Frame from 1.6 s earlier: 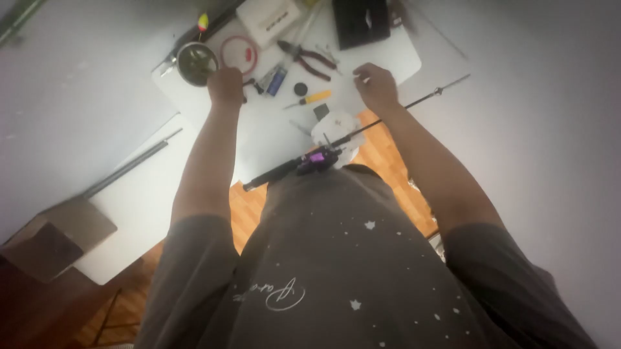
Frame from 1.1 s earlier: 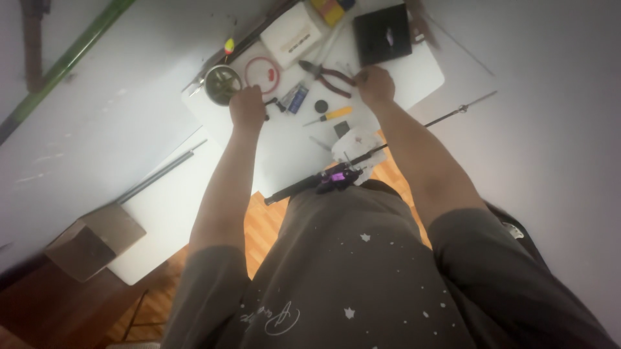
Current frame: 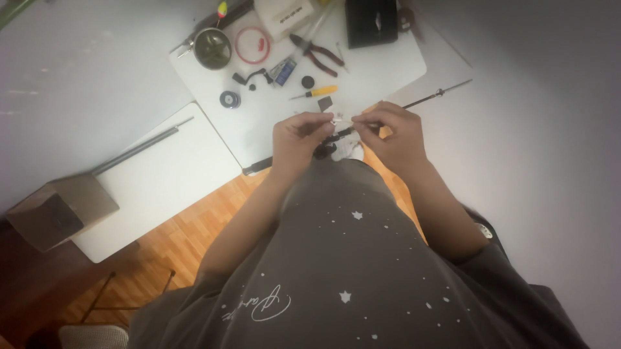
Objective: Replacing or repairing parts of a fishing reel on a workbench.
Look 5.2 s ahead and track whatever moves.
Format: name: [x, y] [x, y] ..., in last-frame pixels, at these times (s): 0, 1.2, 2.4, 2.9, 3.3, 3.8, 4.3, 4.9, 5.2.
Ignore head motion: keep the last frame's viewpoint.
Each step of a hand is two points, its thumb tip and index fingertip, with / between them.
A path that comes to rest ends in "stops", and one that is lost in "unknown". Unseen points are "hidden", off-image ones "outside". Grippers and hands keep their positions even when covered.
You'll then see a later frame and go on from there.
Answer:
right hand: [357, 125]/[356, 118] [350, 129]/[350, 125] [348, 128]/[341, 124] [350, 128]/[343, 124] stops

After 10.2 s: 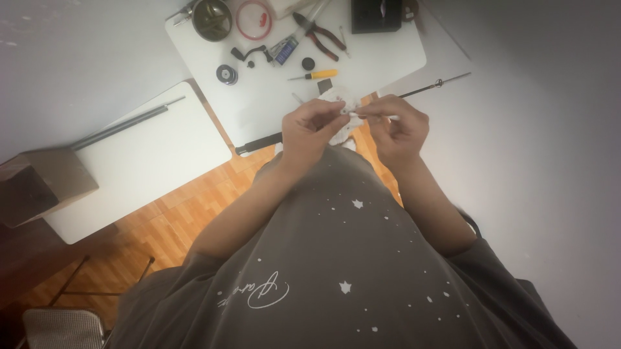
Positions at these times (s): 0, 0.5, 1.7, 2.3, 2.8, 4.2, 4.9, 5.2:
cotton swab: [375, 116] [372, 115] [367, 110] [368, 111] [366, 110] [360, 114] stops
right hand: [369, 111]/[364, 109] [365, 112]/[362, 110] [362, 107]/[359, 105] [363, 108]/[359, 104] [362, 106]/[358, 104] [361, 119]/[354, 114] [361, 124]/[359, 124] [361, 123]/[360, 126]

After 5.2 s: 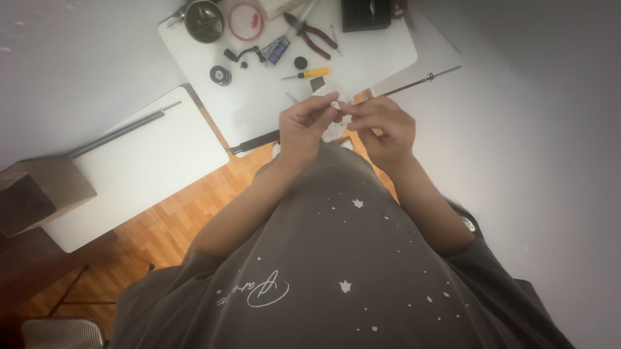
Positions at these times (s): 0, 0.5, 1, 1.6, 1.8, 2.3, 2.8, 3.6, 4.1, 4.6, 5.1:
right hand: [355, 121]/[354, 124] [355, 118]/[354, 123] [354, 118]/[356, 126] [359, 115]/[358, 122] [358, 117]/[358, 124] [360, 116]/[357, 120] [357, 112]/[358, 118] [363, 111]/[360, 115] [362, 109]/[364, 108] [362, 107]/[365, 105] [360, 112]/[365, 111]

